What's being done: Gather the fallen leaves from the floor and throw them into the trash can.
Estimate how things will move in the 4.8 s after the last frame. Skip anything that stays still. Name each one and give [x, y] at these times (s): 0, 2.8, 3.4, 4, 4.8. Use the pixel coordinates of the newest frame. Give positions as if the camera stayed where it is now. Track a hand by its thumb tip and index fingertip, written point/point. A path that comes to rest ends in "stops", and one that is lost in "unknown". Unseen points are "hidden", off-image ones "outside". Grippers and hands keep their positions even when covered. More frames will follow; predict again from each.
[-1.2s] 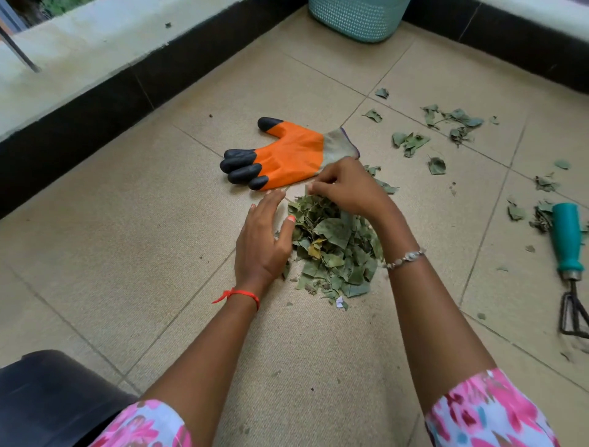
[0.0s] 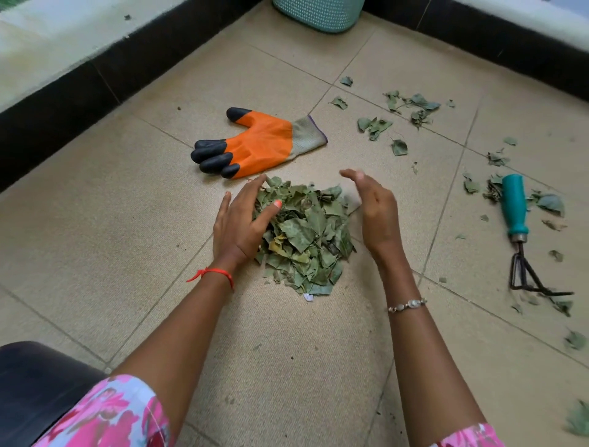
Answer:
large pile of green leaves: [304, 235] hidden hidden outside hidden

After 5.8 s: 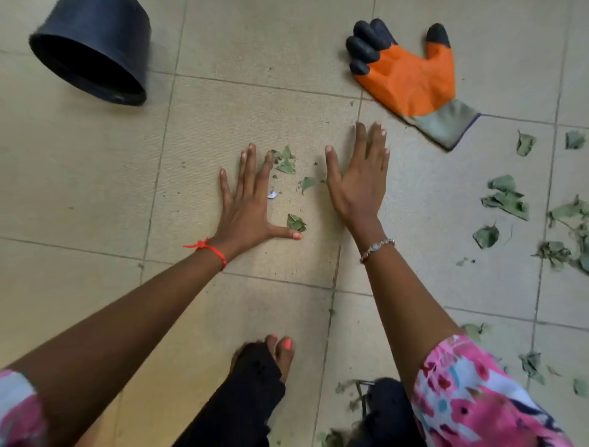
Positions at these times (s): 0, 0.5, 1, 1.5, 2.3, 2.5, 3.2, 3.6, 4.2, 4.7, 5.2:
handful of green leaf scraps: [287, 164] [315, 171] [335, 161] [314, 169] [280, 179] [271, 182] [244, 174] [260, 178] [313, 203] [373, 217] [442, 219]
left hand: [305, 236]/[268, 149] [327, 181]/[312, 119] [330, 118]/[339, 98] [297, 112]/[318, 109] [290, 164]/[315, 167] [275, 156]/[285, 162] [255, 156]/[249, 160] [271, 159]/[266, 166] [324, 176]/[345, 185] [389, 199]/[392, 213] [462, 196]/[471, 216]
right hand: [331, 146]/[363, 120] [331, 114]/[346, 85] [361, 151]/[374, 124] [316, 179]/[310, 167] [274, 189]/[266, 169] [350, 175]/[353, 155] [305, 218]/[295, 194] [324, 244]/[317, 246] [335, 203]/[325, 192] [496, 268]/[529, 267] [496, 231]/[547, 240]

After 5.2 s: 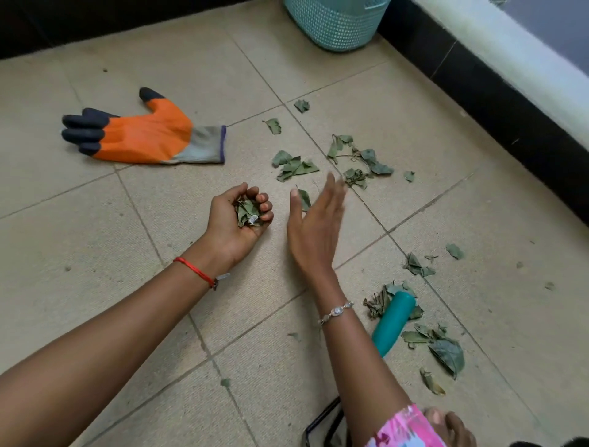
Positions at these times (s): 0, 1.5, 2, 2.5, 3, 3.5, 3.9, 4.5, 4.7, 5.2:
handful of green leaf scraps: [247, 211] hidden hidden [229, 180] [257, 215] [247, 218] [228, 212] [242, 223] [261, 227] [317, 252]
small cluster of green leaves: [327, 164] [305, 189] [303, 198] [279, 189] [280, 177] hidden hidden hidden hidden hidden
left hand: [251, 184]/[256, 192] [245, 145]/[256, 169] [253, 145]/[262, 169] [235, 152]/[232, 166] [261, 191]/[278, 187] [259, 196]/[279, 196] [230, 184]/[236, 184] [246, 195]/[251, 195] [266, 199]/[272, 201] [323, 221]/[343, 228]
right hand: [294, 190]/[333, 171] [268, 124]/[259, 116] [287, 208]/[316, 170] [280, 178]/[286, 189] [260, 157]/[263, 184] [237, 214]/[243, 196] [293, 202]/[310, 176] [296, 287]/[286, 266] [317, 282]/[310, 283] [335, 232]/[330, 215]

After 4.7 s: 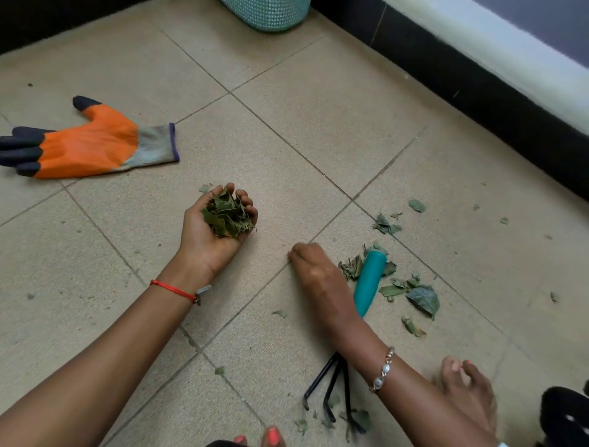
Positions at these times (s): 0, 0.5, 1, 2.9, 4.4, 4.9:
handful of green leaf scraps: [227, 215] [287, 228] [248, 232] [161, 259] [213, 236] [386, 148]
left hand: [228, 187]/[233, 187] [288, 198]/[306, 200] [260, 204]/[267, 208] [264, 412]/[264, 427] [210, 211]/[214, 215] [378, 119]/[407, 110]
right hand: [293, 258]/[288, 261] [298, 204]/[290, 189] [259, 203]/[242, 176] [213, 301]/[216, 248] [266, 247]/[265, 240] [417, 135]/[421, 114]

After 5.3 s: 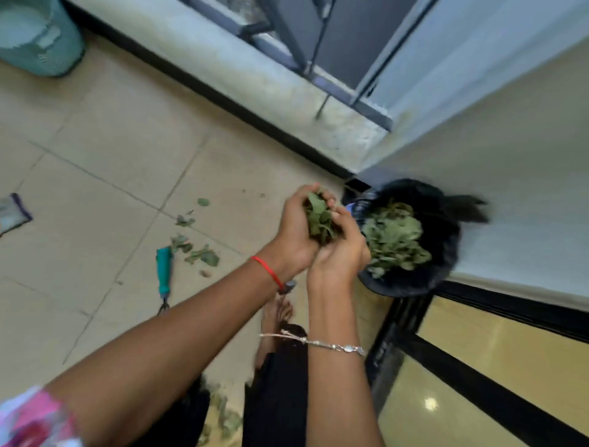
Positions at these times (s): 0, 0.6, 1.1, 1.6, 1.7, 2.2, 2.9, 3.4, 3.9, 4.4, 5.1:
handful of green leaf scraps: [321, 218] [407, 222] hidden hidden hidden hidden hidden hidden hidden hidden hidden
left hand: [322, 189]/[328, 202] [403, 210]/[401, 207] [229, 259]/[225, 244] [194, 298]/[195, 283] [192, 298]/[187, 281] outside unknown

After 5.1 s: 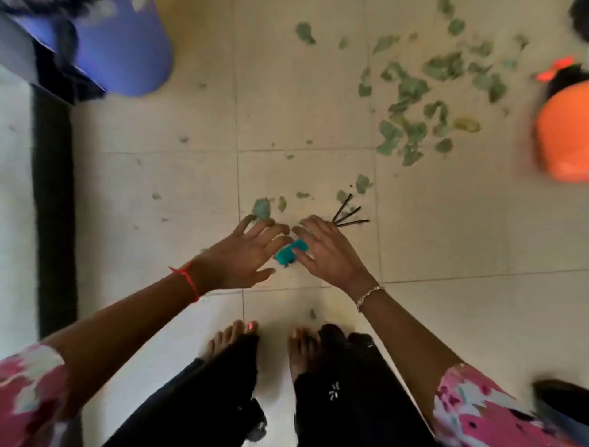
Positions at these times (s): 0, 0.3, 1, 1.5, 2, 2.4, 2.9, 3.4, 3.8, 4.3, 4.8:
teal-handled hand cultivator: [299, 247] [308, 244] [376, 264] stops
loose green and yellow leaf bits: [267, 210] [267, 210] [267, 210] [267, 210] [268, 222] [265, 217] [269, 202] [272, 215] [286, 198] [288, 197] [298, 189]
left hand: [270, 273]/[282, 240] [269, 239]/[275, 212] [277, 270]/[285, 249] [266, 261]/[269, 235] [249, 247]/[248, 227] [226, 235]/[228, 214] [263, 222]/[247, 194] [230, 211]/[230, 190] [185, 217]/[155, 194] [185, 167]/[154, 144] [210, 111]/[193, 84]
right hand: [296, 248]/[300, 236] [286, 258]/[292, 236] [350, 263]/[357, 251] [296, 297]/[328, 268] [265, 236]/[282, 199] [227, 268]/[238, 222] [268, 209]/[275, 186] [251, 229]/[263, 194] [223, 220]/[237, 184] [226, 213]/[241, 184] [244, 190]/[257, 163]

